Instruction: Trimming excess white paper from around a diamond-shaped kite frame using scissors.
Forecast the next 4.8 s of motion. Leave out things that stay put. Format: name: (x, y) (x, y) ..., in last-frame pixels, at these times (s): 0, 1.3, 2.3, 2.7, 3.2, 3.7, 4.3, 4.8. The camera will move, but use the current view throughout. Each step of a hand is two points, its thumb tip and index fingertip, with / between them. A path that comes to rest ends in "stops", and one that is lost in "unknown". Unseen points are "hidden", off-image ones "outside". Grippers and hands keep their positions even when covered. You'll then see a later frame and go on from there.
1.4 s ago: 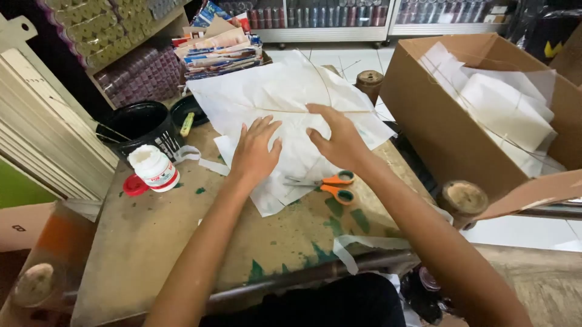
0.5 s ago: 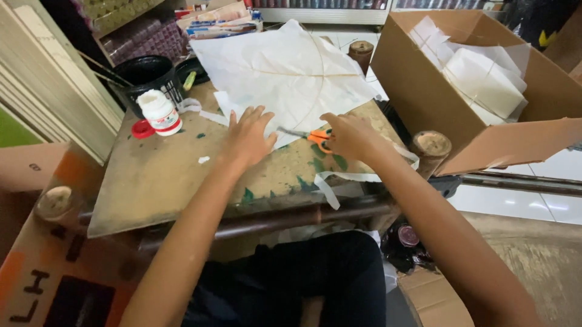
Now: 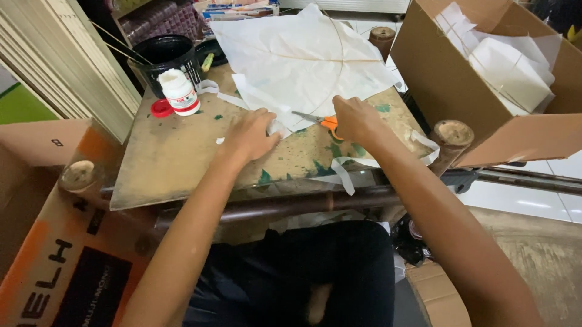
orange-handled scissors: (324, 122) (314, 103) (314, 149) (327, 147) (324, 150) (321, 151) (312, 149) (305, 144)
white paper kite with bamboo frame: (302, 64) (303, 63) (298, 84) stops
left hand: (279, 132)/(275, 116) (275, 125)/(276, 128) (273, 162)/(271, 159) (280, 160)/(279, 142) (273, 149)/(273, 134) (273, 147)/(276, 142) (270, 141)/(270, 126) (274, 145)/(268, 119)
right hand: (342, 129)/(340, 111) (310, 113)/(307, 104) (312, 153)/(302, 157) (327, 149)/(324, 160) (317, 149)/(315, 160) (316, 149)/(316, 161) (304, 151)/(307, 148) (293, 150)/(298, 144)

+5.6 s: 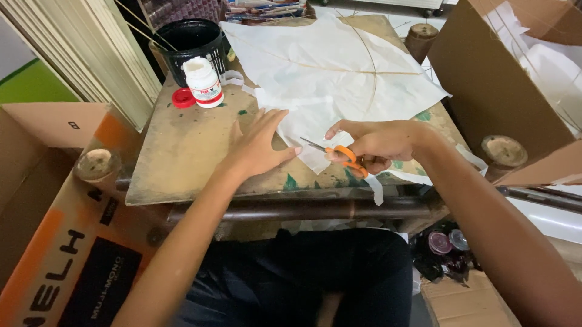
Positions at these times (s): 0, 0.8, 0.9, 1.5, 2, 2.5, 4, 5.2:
orange-handled scissors: (334, 153) (327, 150) (325, 148) (326, 150) (321, 143) (320, 141) (336, 140) (367, 39)
left hand: (300, 148)/(288, 111) (300, 151)/(283, 107) (300, 151)/(283, 106) (294, 154)/(276, 108) (292, 140)/(274, 103) (292, 145)/(271, 100) (287, 135)/(278, 108) (292, 90)/(294, 73)
right hand: (325, 163)/(328, 147) (323, 160)/(324, 145) (321, 158)/(324, 146) (322, 161)/(322, 144) (317, 149)/(318, 141) (313, 148)/(316, 141) (337, 151)/(331, 142) (356, 42)/(357, 35)

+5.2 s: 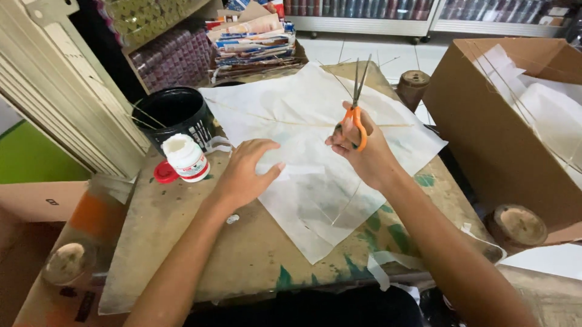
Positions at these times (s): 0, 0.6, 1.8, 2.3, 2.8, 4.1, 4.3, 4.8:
orange-handled scissors: (355, 111) (337, 152) (340, 237) (334, 240) (334, 239) (320, 235) (314, 230) (320, 233)
left hand: (279, 165)/(279, 146) (258, 167)/(260, 151) (291, 221)/(275, 184) (289, 223)/(276, 184) (285, 224)/(270, 180) (286, 232)/(267, 180) stops
right hand: (343, 118)/(344, 103) (326, 168)/(304, 159) (328, 231)/(346, 277) (320, 231)/(344, 269) (319, 232)/(342, 269) (302, 241)/(336, 273) (292, 231)/(327, 267) (305, 247)/(333, 269)

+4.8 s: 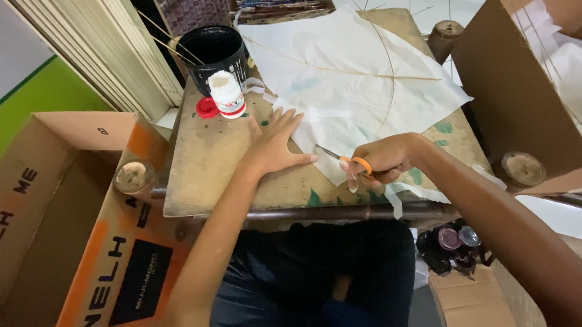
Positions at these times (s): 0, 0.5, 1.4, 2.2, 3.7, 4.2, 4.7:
orange-handled scissors: (348, 162) (341, 158) (339, 156) (338, 157) (331, 150) (348, 150) (327, 128)
left hand: (319, 160)/(303, 116) (319, 159)/(302, 116) (312, 154)/(296, 111) (314, 154)/(294, 110) (312, 155)/(293, 109) (310, 151)/(292, 108) (298, 138)/(284, 109)
right hand: (336, 171)/(356, 192) (328, 158)/(347, 190) (326, 153)/(344, 188) (326, 168)/(349, 187) (316, 146)/(337, 179) (335, 142)/(355, 181) (314, 122)/(335, 156)

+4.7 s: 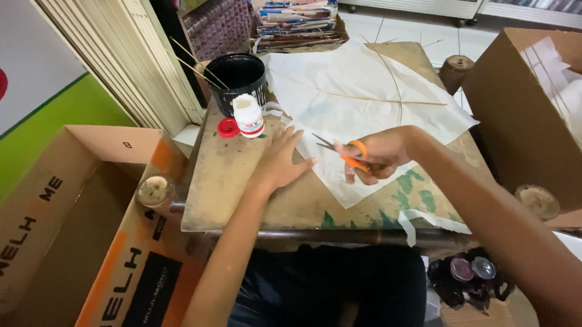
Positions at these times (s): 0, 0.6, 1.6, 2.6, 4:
orange-handled scissors: (344, 153) (350, 168) (351, 172) (342, 173) (337, 169)
right hand: (332, 147)/(350, 180) (337, 166)/(358, 197) (337, 171)/(357, 201) (330, 173)/(347, 201) (326, 175)/(350, 195)

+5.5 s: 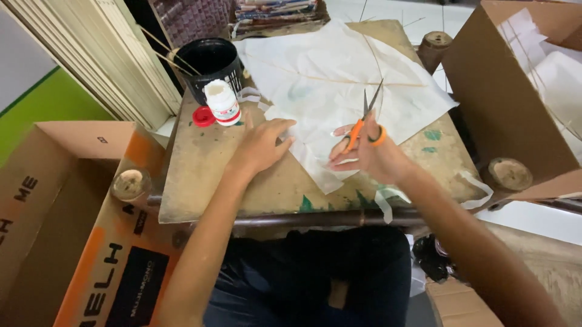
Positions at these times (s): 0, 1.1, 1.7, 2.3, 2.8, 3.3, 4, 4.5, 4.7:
orange-handled scissors: (365, 120) (465, 87) (466, 91) (455, 104) (463, 104) (458, 102) (453, 102) (417, 105) (421, 105)
white paper kite with bamboo frame: (340, 93) (363, 80) (360, 77) (365, 79) (365, 79) (362, 73) (356, 73) (351, 73) (351, 71)
left hand: (291, 138)/(297, 123) (296, 112)/(303, 100) (361, 141)/(366, 138) (365, 124)/(374, 106) (376, 134)/(375, 113) (374, 120)/(384, 101) (371, 123)/(376, 109) (372, 124)/(367, 107) (374, 121)/(368, 106)
right hand: (375, 111)/(335, 134) (457, 74)/(425, 93) (457, 84)/(430, 96) (459, 85)/(418, 106) (475, 86)/(424, 106) (475, 85)/(422, 103) (470, 87)/(419, 98) (398, 114)/(390, 105) (402, 117)/(396, 105)

